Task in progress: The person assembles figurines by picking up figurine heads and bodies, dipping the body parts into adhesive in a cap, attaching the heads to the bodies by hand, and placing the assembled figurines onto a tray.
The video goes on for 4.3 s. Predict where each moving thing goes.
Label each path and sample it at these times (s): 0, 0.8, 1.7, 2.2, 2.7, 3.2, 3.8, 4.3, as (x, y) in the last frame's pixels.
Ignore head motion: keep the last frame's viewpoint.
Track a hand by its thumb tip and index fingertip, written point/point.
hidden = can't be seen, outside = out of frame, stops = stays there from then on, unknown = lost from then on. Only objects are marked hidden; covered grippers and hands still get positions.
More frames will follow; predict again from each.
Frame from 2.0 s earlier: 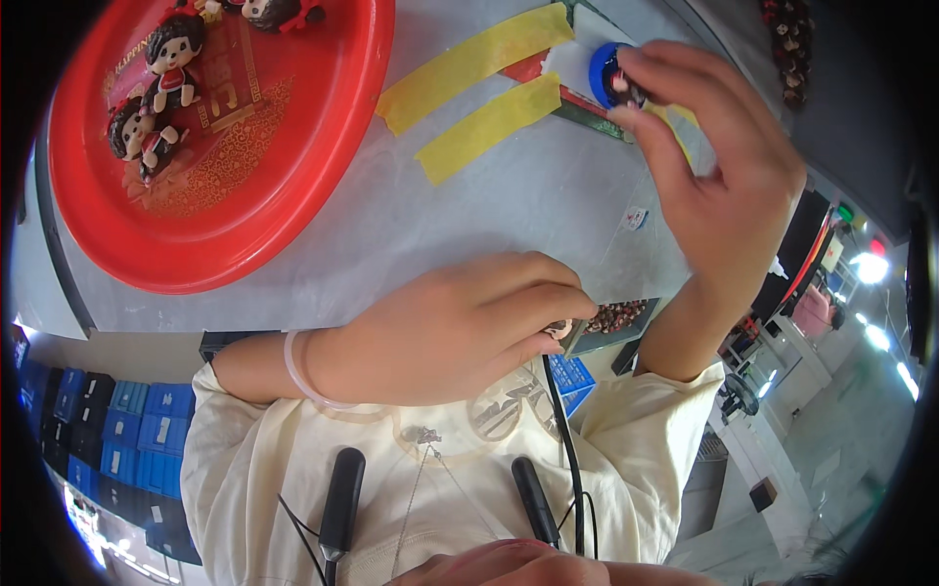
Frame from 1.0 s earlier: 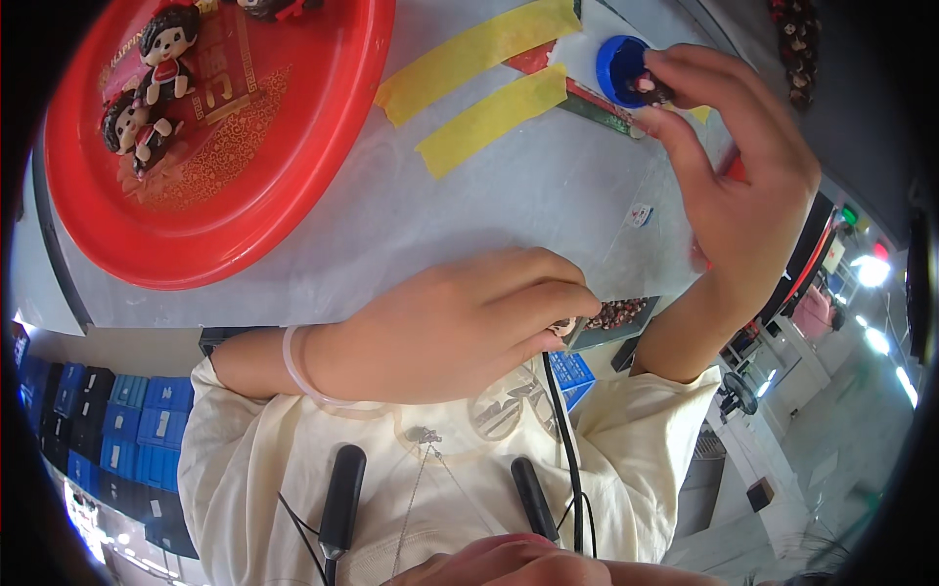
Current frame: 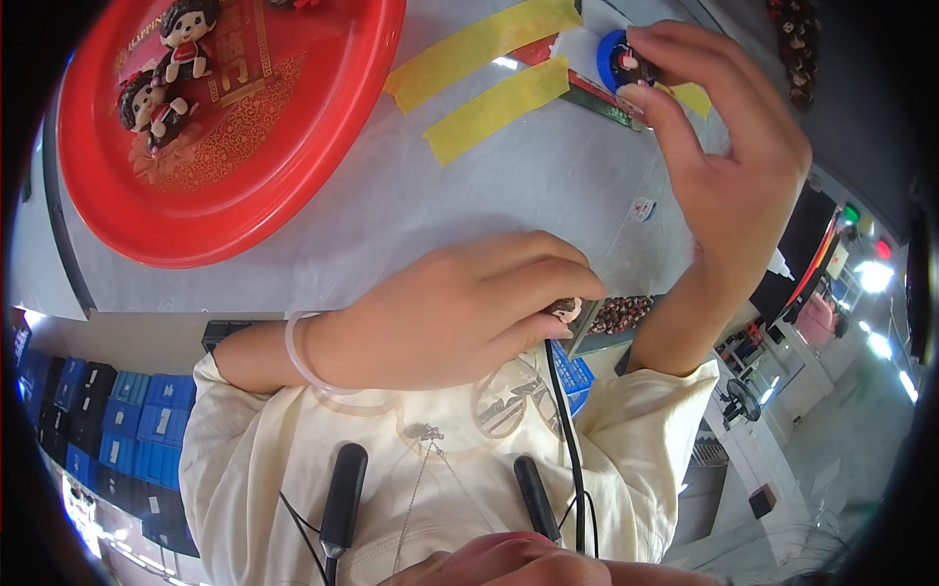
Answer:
figurine head with red bow: (566, 309) (558, 244) (568, 254) (564, 253) (549, 247) (558, 241) (574, 252) (566, 247)
brown figurine body with red bib: (632, 66) (696, 127) (615, 267) (607, 274) (587, 260) (594, 255) (603, 245) (595, 254)
left hand: (557, 333)/(591, 296) (564, 283)/(569, 189) (575, 294)/(566, 184) (574, 299)/(560, 192) (562, 292)/(551, 189) (565, 282)/(559, 193) (582, 286)/(565, 215) (573, 282)/(566, 197)
right hand: (641, 86)/(639, 38) (689, 157)/(720, 95) (593, 291)/(654, 258) (580, 306)/(634, 267) (570, 265)/(611, 247) (573, 274)/(618, 239) (523, 260)/(636, 215) (536, 279)/(612, 232)

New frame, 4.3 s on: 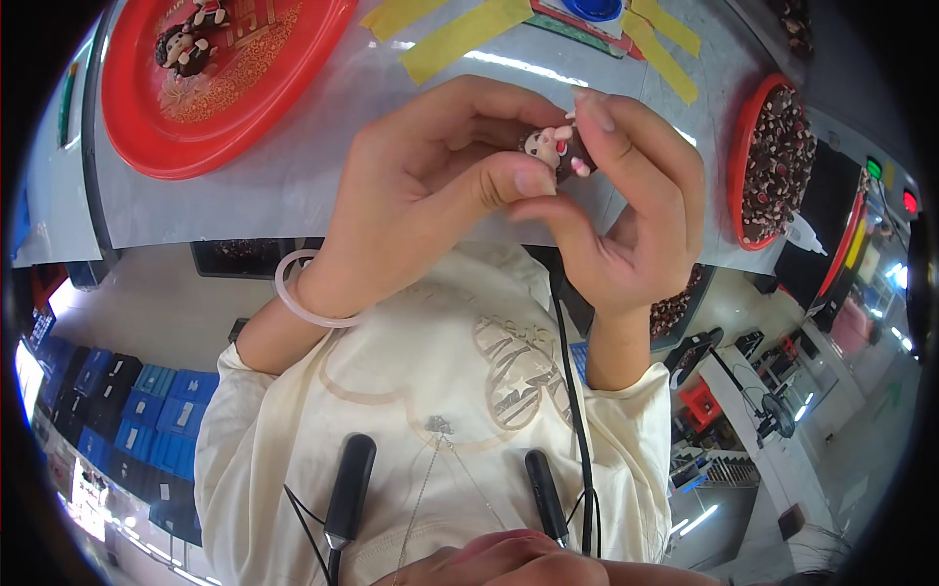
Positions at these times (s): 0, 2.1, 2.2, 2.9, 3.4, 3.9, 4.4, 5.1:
figurine head with red bow: (541, 146) (558, 136) (558, 140) (586, 131) (559, 125) (369, 43) hidden hidden
brown figurine body with red bib: (574, 151) (535, 176) (536, 180) (542, 147) (538, 161) (362, 89) hidden hidden
left hand: (547, 172)/(541, 106) (562, 225)/(518, 49) (562, 230)/(518, 59) (546, 197)/(525, 78) (556, 193)/(526, 70) (416, 138)/outside (214, 8)/outside outside
right hand: (518, 191)/(582, 117) (532, 204)/(579, 106) (543, 192)/(583, 110) (589, 156)/(627, 113) (583, 148)/(590, 102) (601, 151)/(594, 126) (683, 215)/(690, 197) (802, 237)/(806, 232)

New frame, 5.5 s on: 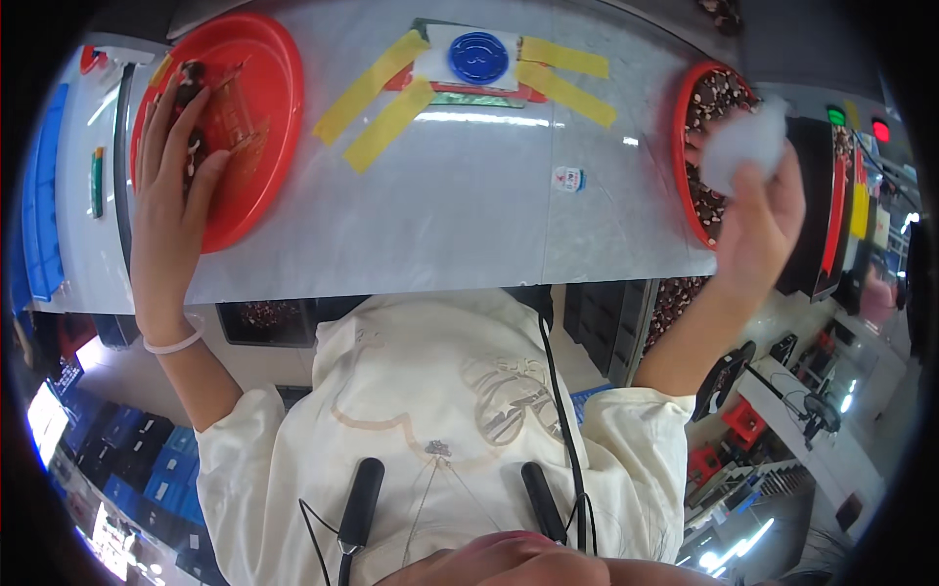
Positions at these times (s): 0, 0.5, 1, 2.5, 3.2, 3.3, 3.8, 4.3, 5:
white glue bottle: (742, 146) (580, 59) (570, 64) (647, 79) (769, 210) (772, 209) (782, 213) stops
assembled brown figurine: hidden hidden hidden (229, 106) outside outside hidden hidden hidden
left hand: (200, 151)/(197, 101) (208, 145)/(201, 88) (215, 144)/(214, 94) (212, 122)/(227, 81) outside outside outside outside outside
right hand: (742, 165)/(744, 115) (590, 73)/(572, 31) (606, 71)/(563, 35) (653, 96)/(681, 42) (771, 210)/(792, 205) (767, 208)/(787, 204) (753, 182)/(759, 169) (773, 201)/(780, 188) (760, 230)/(774, 207)

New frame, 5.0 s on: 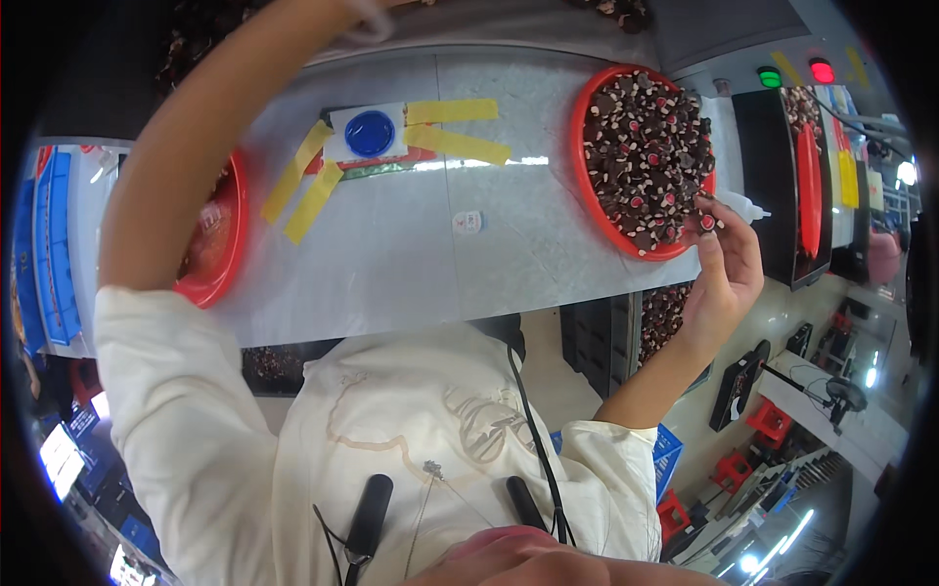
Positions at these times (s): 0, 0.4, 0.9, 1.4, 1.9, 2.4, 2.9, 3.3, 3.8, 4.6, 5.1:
figurine head with red bow: hidden (351, 258) (355, 258) (358, 264) (311, 235) (317, 246) (310, 248) (290, 233) (172, 247) stops
brown figurine body with red bib: (707, 223) (608, 184) (385, 115) (365, 127) (394, 183) (361, 245) (350, 245) (308, 232) (190, 245) stops
brown figurine body with red bib: hidden hidden hidden hidden hidden hidden hidden hidden hidden (687, 201) (537, 156)
left hand: outside (362, 293)/(366, 236) (392, 304)/(403, 254) (398, 314)/(410, 263) (364, 273)/(380, 223) (364, 275)/(376, 224) (362, 275)/(370, 225) (315, 252)/(309, 205) (232, 79)/(251, 50) (499, 48)/(520, 40) (360, 278)/(361, 232)
right hand: (704, 239)/(718, 213) (616, 213)/(630, 165) (444, 123)/(423, 86) (420, 121)/(402, 104) (446, 214)/(437, 146) (401, 254)/(396, 231) (385, 248)/(392, 234) (418, 279)/(405, 219) (669, 181)/(669, 159) (692, 198)/(692, 176) (534, 174)/(535, 129)

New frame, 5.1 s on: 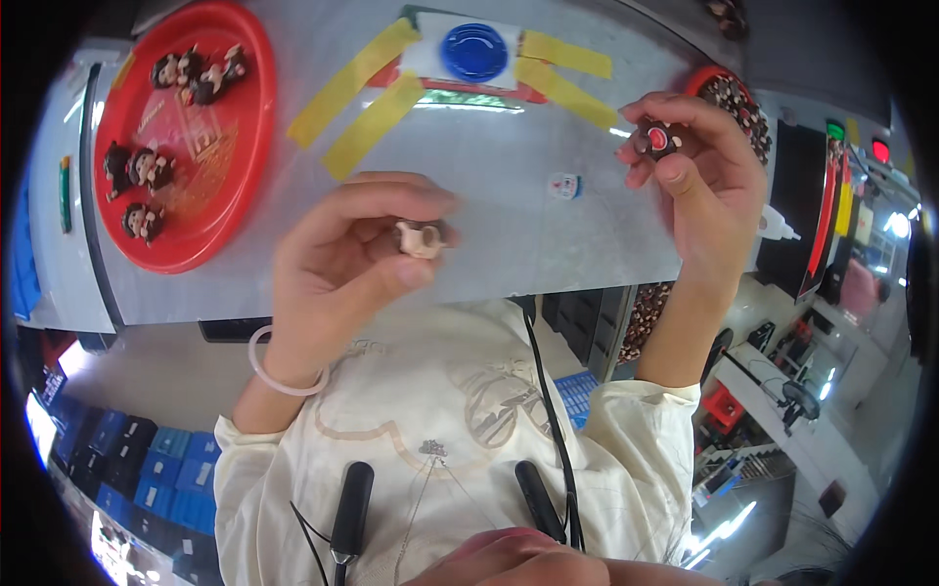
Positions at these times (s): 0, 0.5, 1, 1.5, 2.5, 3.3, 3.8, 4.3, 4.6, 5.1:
figurine head with red bow: (421, 239) (449, 270) (462, 275) (422, 236) (411, 234) (413, 222) (160, 163) hidden hidden hidden
brown figurine body with red bib: (656, 141) (559, 63) (482, 53) (530, 52) (465, 234) (449, 224) (181, 167) hidden hidden hidden
brown figurine body with red bib: hidden hidden hidden hidden hidden hidden hidden hidden (752, 190) (729, 201)
left hand: (423, 274)/(418, 205) (458, 311)/(474, 251) (462, 319)/(484, 250) (433, 288)/(442, 202) (429, 276)/(429, 184) (429, 247)/(436, 173) (181, 176)/(173, 123) outside outside (481, 149)/(434, 49)
right hand: (652, 162)/(655, 106) (561, 93)/(552, 27) (506, 68)/(491, 35) (559, 78)/(547, 27) (481, 232)/(489, 210) (449, 239)/(457, 196) (738, 187)/(748, 148) (703, 184)/(709, 160) (740, 189)/(751, 177) (724, 215)/(729, 175)

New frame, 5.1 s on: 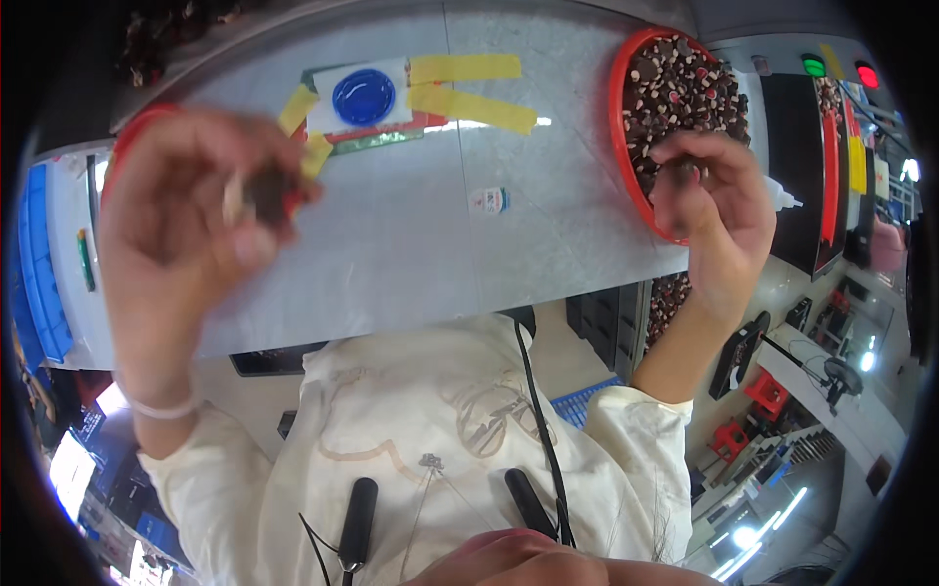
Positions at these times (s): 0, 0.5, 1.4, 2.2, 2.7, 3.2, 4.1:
figurine head with red bow: (264, 195) (355, 292) (365, 283) (330, 267) (328, 278) (334, 269) (150, 241)
brown figurine body with red bib: (681, 179) (480, 121) (361, 98) (388, 253) (352, 275) (354, 264) hidden
left hand: (273, 230)/(261, 145) (365, 315)/(354, 257) (369, 324)/(376, 254) (317, 292)/(331, 217) (332, 311)/(335, 231) (337, 298)/(336, 224) (164, 232)/(137, 188)
right hand: (677, 196)/(676, 148) (490, 142)/(480, 82) (380, 98)/(360, 75) (411, 286)/(381, 226) (358, 266)/(361, 259) (358, 288)/(361, 244) (472, 237)/(454, 204)

